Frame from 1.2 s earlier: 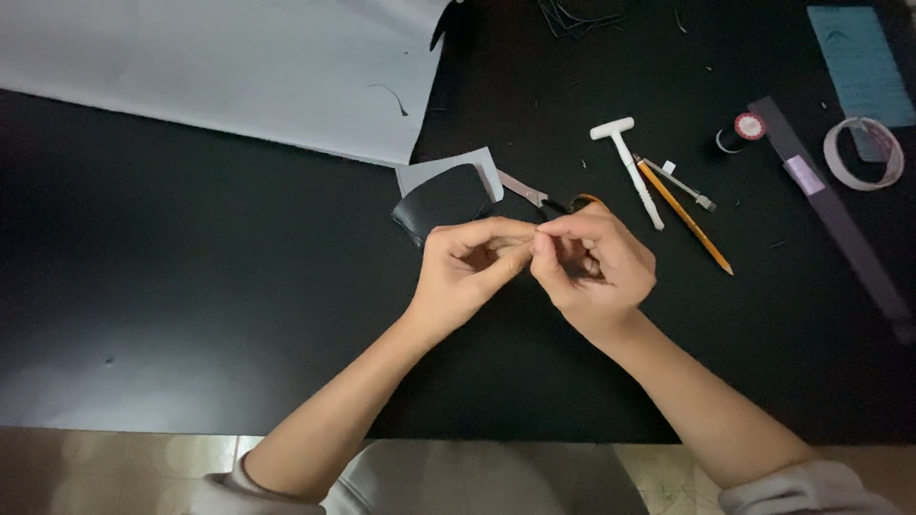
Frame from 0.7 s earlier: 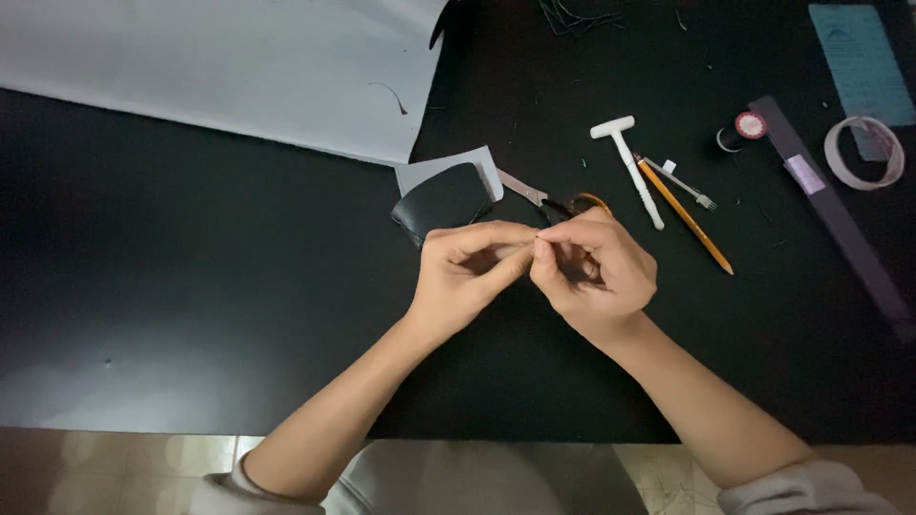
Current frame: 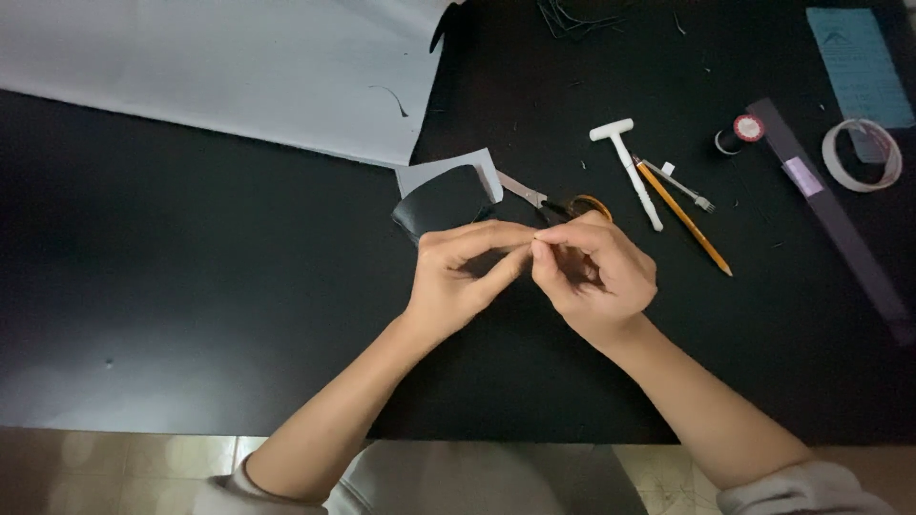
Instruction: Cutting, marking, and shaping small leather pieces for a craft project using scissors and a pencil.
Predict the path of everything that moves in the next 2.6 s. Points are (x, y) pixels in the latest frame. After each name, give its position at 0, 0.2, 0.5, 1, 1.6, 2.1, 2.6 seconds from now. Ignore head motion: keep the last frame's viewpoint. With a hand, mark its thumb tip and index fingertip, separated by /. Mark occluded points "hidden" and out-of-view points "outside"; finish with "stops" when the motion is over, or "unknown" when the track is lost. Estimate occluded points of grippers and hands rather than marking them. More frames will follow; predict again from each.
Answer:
sewing needle with thread: (532, 239) (532, 238) (531, 237) (531, 235) (536, 224) (518, 206) (458, 221)
left hand: (533, 246)/(552, 232) (532, 247)/(548, 235) (531, 246)/(549, 235) (528, 244)/(546, 231) (519, 234)/(537, 227) (501, 217)/(516, 212) (450, 228)/(448, 228)
right hand: (536, 234)/(539, 231) (534, 233)/(539, 231) (533, 233)/(536, 228) (535, 230)/(535, 227) (541, 216)/(539, 220) (598, 162)/(586, 160) (592, 171)/(588, 174)

